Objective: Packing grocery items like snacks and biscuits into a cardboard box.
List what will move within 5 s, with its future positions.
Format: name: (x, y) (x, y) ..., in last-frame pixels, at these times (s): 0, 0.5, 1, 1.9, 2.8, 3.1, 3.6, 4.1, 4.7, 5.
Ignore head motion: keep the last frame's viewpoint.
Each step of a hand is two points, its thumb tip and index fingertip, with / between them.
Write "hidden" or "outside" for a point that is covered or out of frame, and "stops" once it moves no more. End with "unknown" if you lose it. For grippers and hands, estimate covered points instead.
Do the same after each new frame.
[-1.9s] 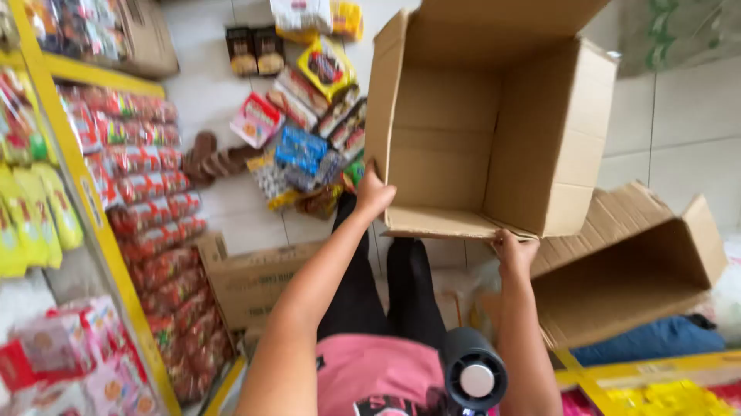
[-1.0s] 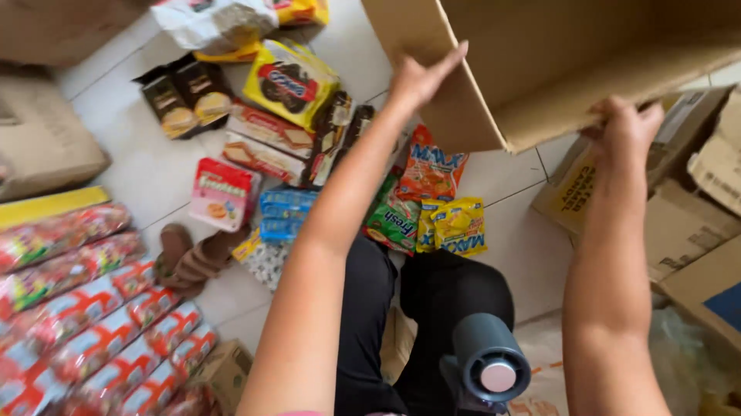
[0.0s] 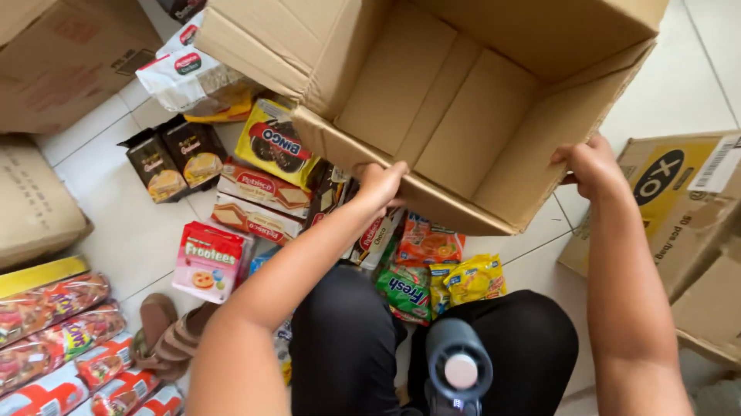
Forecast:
large open cardboard box: (457, 98) (492, 101) (502, 97) stops
Rebisco Choco biscuit pack: (376, 237) (376, 237) (376, 237) (376, 237) (364, 216) (366, 234) (363, 252) (348, 267) (261, 332) (345, 240)
left hand: (406, 168)/(390, 167) (399, 156)/(382, 169) (232, 314)/(226, 304) (315, 306)/(309, 302) (344, 240)/(338, 230) (357, 257)/(352, 249) (360, 270)/(348, 255) (335, 295)/(322, 262) (247, 348)/(225, 293) (302, 258)/(302, 200)
right hand: (556, 156)/(555, 145) (583, 135)/(573, 134) (496, 135)/(510, 122) (344, 258)/(333, 244) (379, 211)/(385, 204) (390, 213)/(397, 204) (380, 217)/(391, 204) (383, 222)/(399, 207) (338, 303)/(321, 238) (411, 253)/(407, 183)

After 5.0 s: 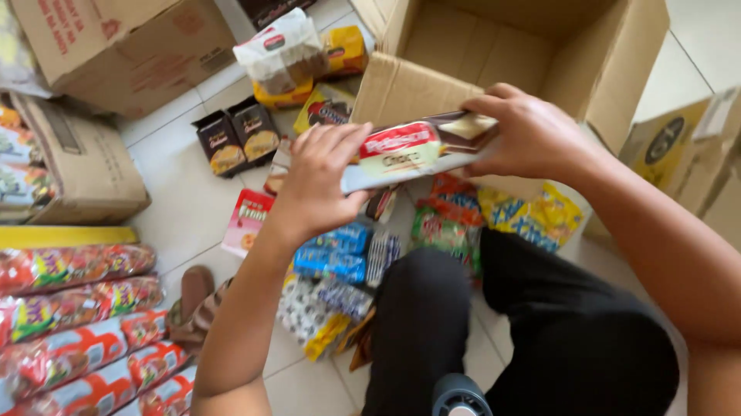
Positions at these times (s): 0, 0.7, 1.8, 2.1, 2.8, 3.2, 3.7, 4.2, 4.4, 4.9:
Rebisco Choco biscuit pack: (417, 147) outside outside outside outside stops
Rebisco Choco biscuit pack: (382, 202) (382, 202) (382, 202) (382, 202) (382, 202) (382, 202) (422, 178) (427, 185) (420, 178) (361, 200)
left hand: (365, 189)/(365, 125) outside outside outside (386, 22)/(367, 27) (367, 181)/(351, 166) (412, 205)/(402, 190) (407, 211)/(396, 190) (393, 208)/(384, 182) (332, 226)/(314, 171)
right hand: (472, 178)/(463, 110) outside (547, 6)/outside (547, 0)/outside (462, 18)/outside (400, 156)/(387, 145) (432, 158)/(424, 152) (455, 164)/(437, 154) (455, 161)/(435, 150) (433, 172)/(392, 139)

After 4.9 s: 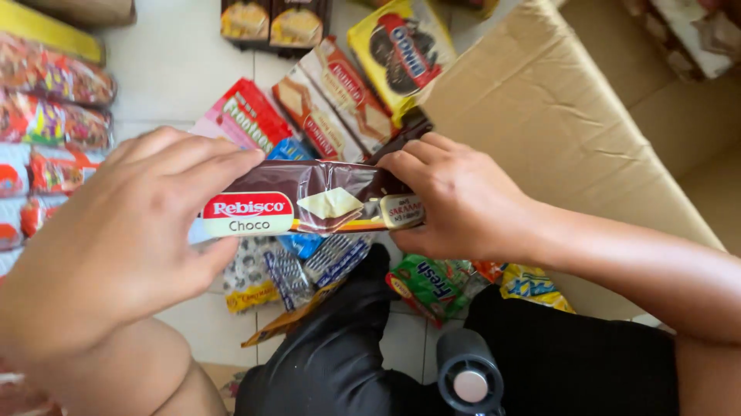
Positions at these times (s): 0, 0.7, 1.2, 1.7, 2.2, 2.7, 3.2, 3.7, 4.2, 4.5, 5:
Rebisco Choco biscuit pack: (307, 202) outside (646, 71) (630, 76) (672, 73) (702, 78) stops
Rebisco Choco biscuit pack: (405, 133) (405, 133) (405, 133) (405, 133) (405, 133) (405, 133) (432, 184) (424, 189) (353, 209) (504, 207) outside
left hand: (231, 236)/(249, 153) (694, 18)/outside (600, 38)/(629, 24) (597, 37)/(615, 29) (719, 62)/outside (439, 57)/(432, 17) (428, 227)/(411, 183) (398, 222)/(397, 181) (291, 242)/(319, 171) (394, 236)/(467, 142) outside
right hand: (401, 233)/(383, 164) outside (658, 125)/(697, 85) (645, 122)/(683, 87) (668, 109)/(703, 85) (571, 146)/(576, 110) (464, 188)/(462, 162) (463, 185)/(453, 169) (433, 254)/(417, 189) (569, 291)/(576, 197) outside

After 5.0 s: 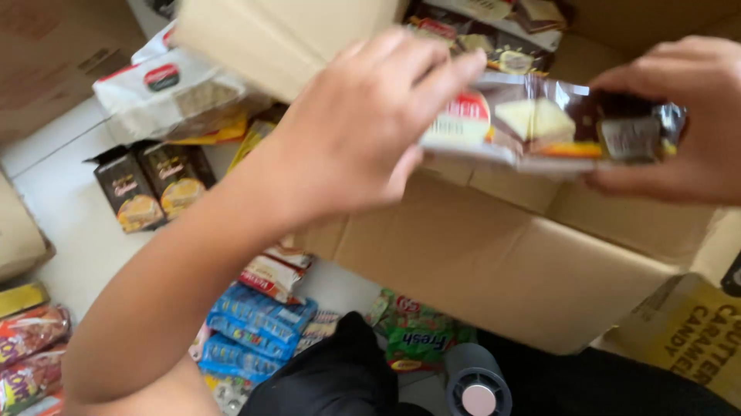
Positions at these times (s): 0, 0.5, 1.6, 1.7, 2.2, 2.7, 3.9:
Rebisco Choco biscuit pack: (538, 121) (485, 12) outside stops
Rebisco Peanut Butter biscuit pack: (284, 257) (284, 257) (284, 257) (284, 257) (284, 257) (254, 211) (209, 251)
left hand: (413, 144)/(475, 54) (427, 12)/outside (376, 90)/(389, 75) (318, 133)/(330, 115) (180, 248)/(165, 224) (235, 228)/(233, 189) (166, 305)/(144, 222)
right hand: (597, 176)/(594, 95) (527, 51)/(548, 1) (480, 41)/(495, 7) (458, 47)/(467, 24) (238, 224)/(229, 200) (285, 237)/(269, 205) (303, 282)/(259, 203)

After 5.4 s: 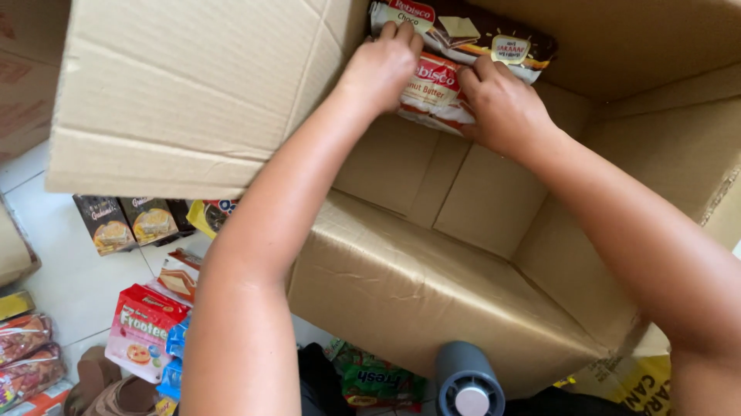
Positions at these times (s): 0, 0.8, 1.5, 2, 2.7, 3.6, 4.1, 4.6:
Rebisco Peanut Butter biscuit pack: (431, 90) (436, 110) stops
Rebisco Peanut Butter biscuit pack: (179, 275) (179, 275) (226, 293) (230, 286) (217, 354) (502, 75) (467, 45) (476, 43)
left hand: (392, 83)/(408, 44) (147, 276)/(161, 266) (208, 279)/(215, 255) (209, 281)/(214, 259) (172, 372)/(181, 303) (418, 82)/(449, 0) (410, 36)/outside (422, 81)/(421, 46)
right hand: (464, 134)/(467, 81) (316, 235)/(314, 205) (241, 312)/(226, 278) (255, 310)/(241, 259) (284, 390)/(260, 302) (532, 133)/(532, 20) (505, 94)/(506, 10) (491, 77)/(491, 1)

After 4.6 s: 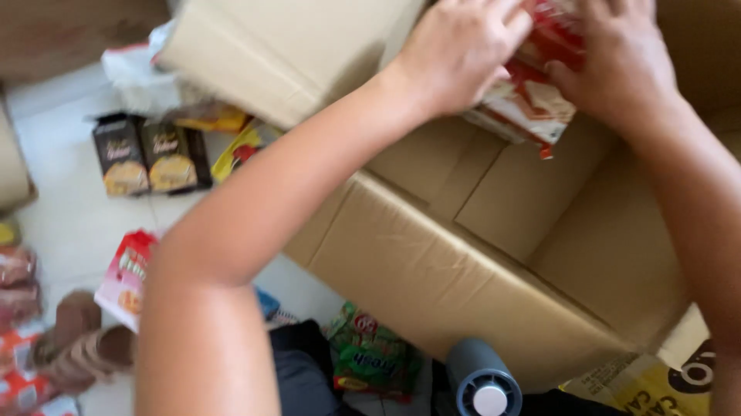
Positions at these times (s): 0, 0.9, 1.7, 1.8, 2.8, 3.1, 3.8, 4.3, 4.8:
Rebisco Peanut Butter biscuit pack: (553, 32) hidden hidden hidden hidden hidden hidden (587, 62) (587, 62)
yellow Bingo cookie pack: (241, 150) (241, 150) (267, 175) (265, 177) (190, 232) (67, 284) (450, 226) (458, 145) (433, 155)
left hand: (500, 59)/(509, 23) (222, 184)/(208, 169) (259, 175)/(235, 165) (259, 174)/(229, 166) (176, 231)/(184, 209) (56, 271)/(72, 237) (380, 213)/(370, 174) (433, 123)/(415, 108) (415, 135)/(409, 136)
right hand: (554, 72)/outside (269, 276)/(261, 238) (269, 265)/(276, 238) (275, 252)/(283, 226) (262, 252)/(276, 226) (223, 301)/(232, 262) (530, 197)/(524, 173) (500, 169)/(498, 168) (460, 181)/(456, 177)

